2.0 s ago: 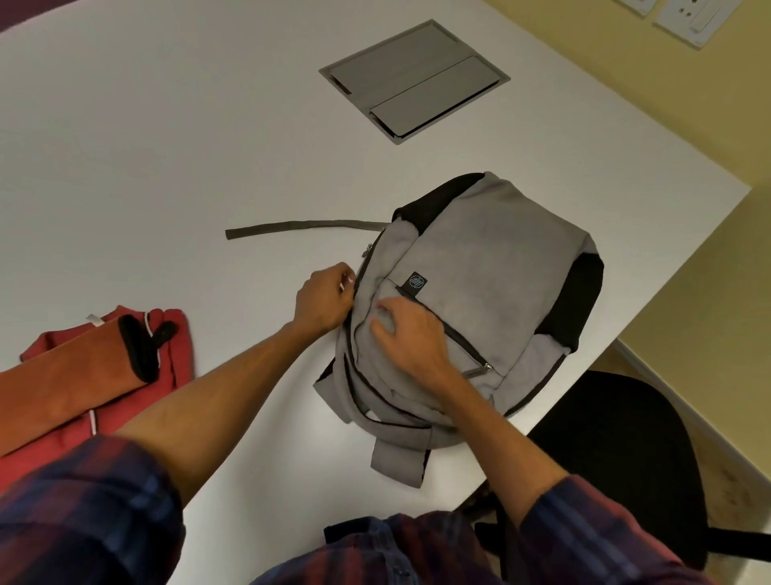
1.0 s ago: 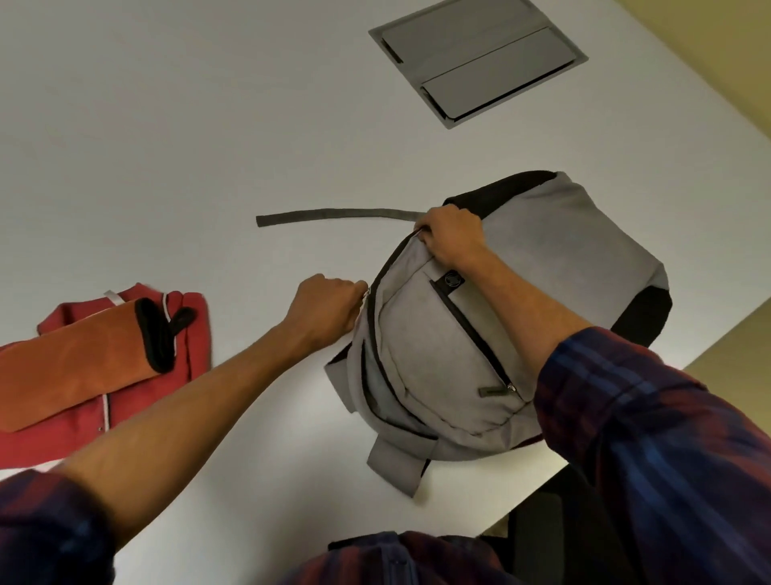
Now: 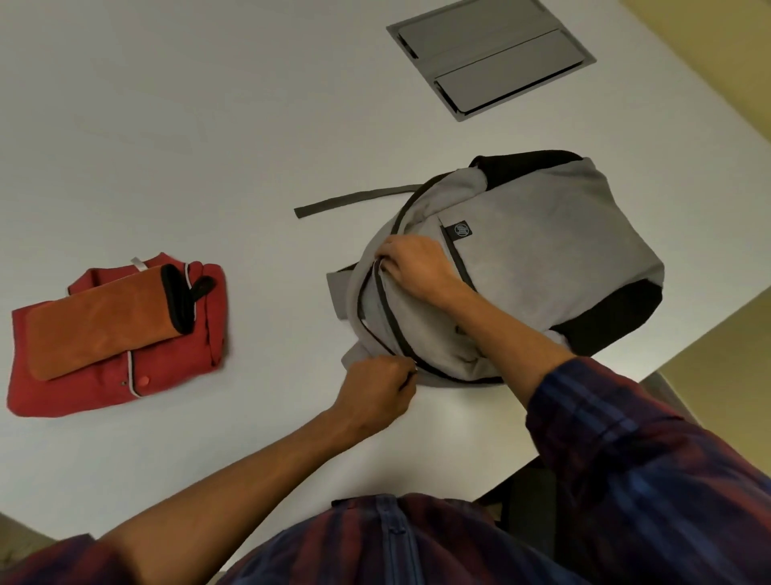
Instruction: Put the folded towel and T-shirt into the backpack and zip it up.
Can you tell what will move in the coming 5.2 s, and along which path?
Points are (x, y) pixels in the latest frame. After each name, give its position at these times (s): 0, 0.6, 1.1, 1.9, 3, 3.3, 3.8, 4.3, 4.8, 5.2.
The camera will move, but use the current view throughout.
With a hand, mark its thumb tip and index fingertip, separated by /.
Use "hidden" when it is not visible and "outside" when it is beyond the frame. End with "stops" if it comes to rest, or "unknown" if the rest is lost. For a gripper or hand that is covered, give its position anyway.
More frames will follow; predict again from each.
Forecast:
gray and black backpack: (500, 265) (501, 272) (504, 269) (500, 278) (514, 300) (514, 300) (514, 300) (514, 300) (514, 300) (474, 297)
folded orange towel and red T-shirt: (117, 334) (117, 334) (117, 334) (117, 334) (117, 334) (121, 328) (188, 349) (253, 306) (458, 261) (590, 294)
left hand: (413, 374)/(409, 383) (418, 386)/(426, 392) (418, 296)/(412, 316) (406, 362)/(387, 380) (112, 418)/(98, 327) (104, 385)/(101, 331) (154, 392)/(172, 358) (60, 242)/(84, 233) (372, 352)/(395, 317) (425, 327)/(416, 321)
right hand: (384, 258)/(377, 254) (420, 366)/(424, 392) (496, 383)/(506, 408) (418, 388)/(427, 333) (231, 392)/(244, 365) (165, 374)/(175, 348) (176, 400)/(165, 328) (246, 318)/(254, 296) (477, 264)/(483, 254) (629, 301)/(626, 284)

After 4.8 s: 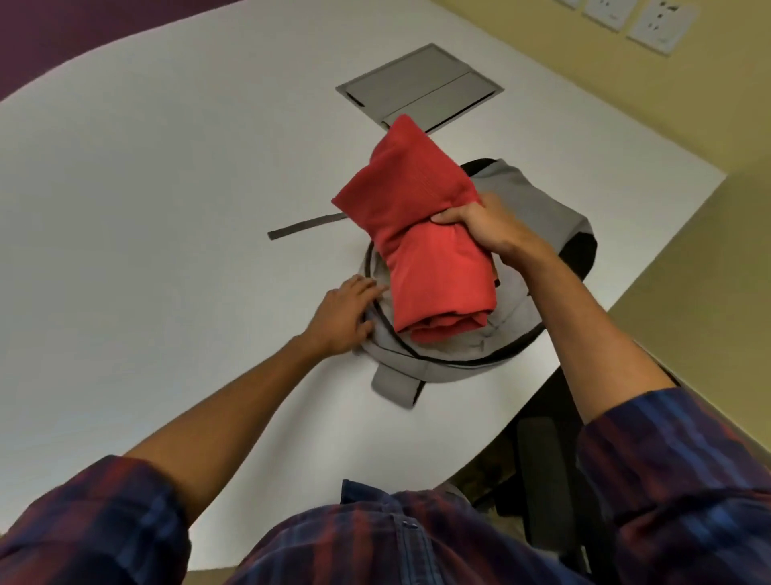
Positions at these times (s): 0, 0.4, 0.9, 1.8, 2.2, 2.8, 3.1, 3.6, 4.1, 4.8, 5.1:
gray and black backpack: (506, 289) (447, 273) (436, 300) (508, 236) (496, 249) (487, 261) (481, 266) (494, 267) (499, 260) (487, 267) (495, 263)
folded orange towel and red T-shirt: (424, 229) (526, 232) (542, 207) (450, 294) (456, 323) hidden hidden hidden hidden hidden hidden
left hand: (370, 326)/(384, 295) (411, 299)/(402, 297) (522, 191)/(507, 187) (502, 243)/(473, 245) (429, 269)/(415, 283) (385, 279)/(391, 266) (372, 295)/(382, 273) (434, 261)/(431, 247) (573, 309)/(554, 318) (552, 332)/(543, 343) (520, 364)/(506, 373)
right hand: (437, 219)/(441, 218) (549, 223)/(547, 215) (520, 294)/(578, 227) (406, 270)/(427, 244) (409, 335)/(416, 331) (477, 343)/(481, 333) (462, 358)/(467, 354) (554, 345)/(557, 337) (568, 326)/(565, 329) (552, 319)/(550, 325) (564, 301)/(568, 309)

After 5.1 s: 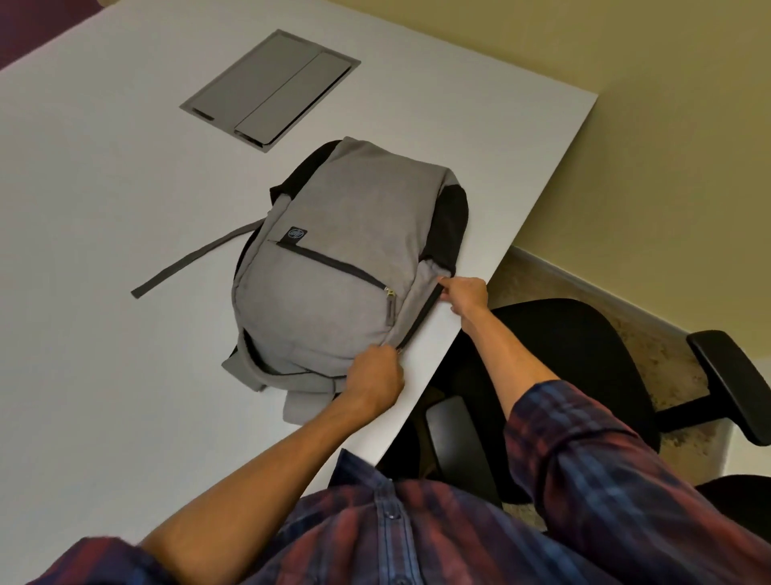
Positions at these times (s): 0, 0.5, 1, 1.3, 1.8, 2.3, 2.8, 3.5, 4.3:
gray and black backpack: (346, 263) (337, 263) (339, 267) (362, 280) (366, 278) (372, 279) (373, 277) (408, 218) (456, 121)
left hand: (395, 361)/(386, 373) (350, 393)/(344, 404) (334, 394)/(322, 410) (273, 368)/(275, 374) (272, 357)/(284, 350) (266, 296)/(269, 296) (287, 240)/(272, 222) (399, 233)/(381, 200) (444, 124)/(433, 100)
right hand: (439, 279)/(442, 287) (375, 357)/(370, 366) (373, 367)/(367, 377) (438, 352)/(428, 366) (300, 375)/(312, 358) (321, 369)/(331, 372) (333, 342)/(344, 316) (408, 236)/(425, 203) (456, 127)/(472, 104)

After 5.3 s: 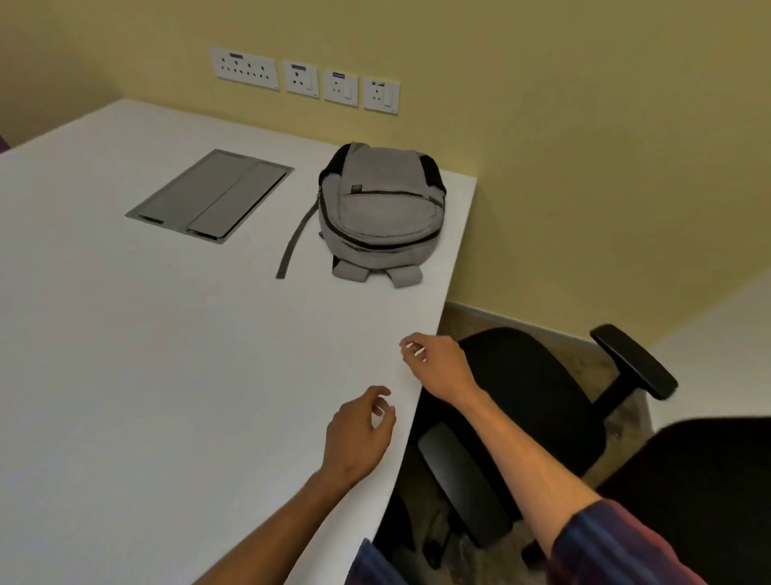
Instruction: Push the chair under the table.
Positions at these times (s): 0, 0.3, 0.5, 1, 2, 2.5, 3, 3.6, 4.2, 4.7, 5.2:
black office chair: (566, 440) (566, 440) (566, 440) (749, 565) outside outside outside outside outside (664, 373) (608, 307)
left hand: (394, 406)/(393, 392) (461, 469)/(461, 450) (531, 502)/(531, 481) outside outside outside outside outside outside/(719, 434) (717, 316)/(629, 351) (611, 253)/(568, 298)
right hand: (407, 350)/(402, 345) (522, 422)/(515, 401) (683, 486)/(675, 460) outside outside outside outside outside outside/(745, 355) (666, 276)/(627, 275) (596, 225)/(561, 232)

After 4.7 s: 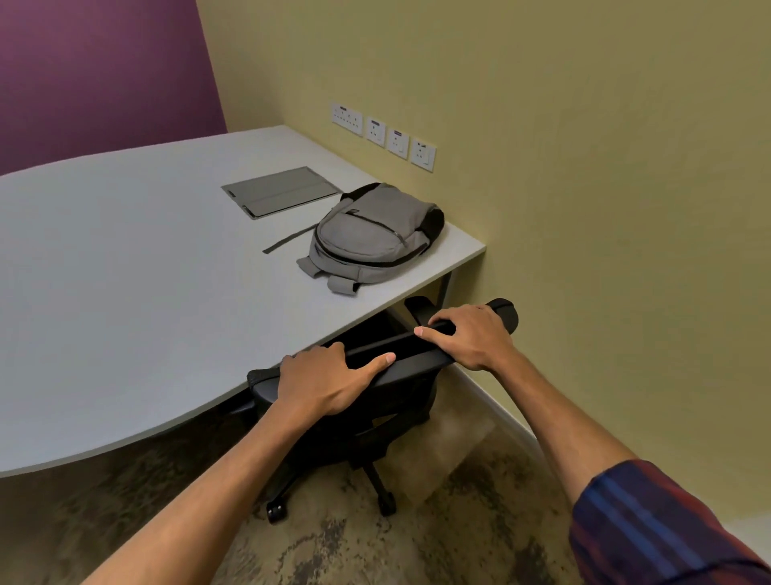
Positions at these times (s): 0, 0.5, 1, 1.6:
black office chair: (361, 404) (390, 346) (396, 326) (390, 324)
left hand: (394, 359)/(346, 370) (390, 290)/(351, 316) (382, 270)/(345, 291) (370, 271)/(347, 289)
right hand: (416, 325)/(428, 329) (410, 270)/(415, 278) (405, 256)/(412, 265) (400, 260)/(402, 265)

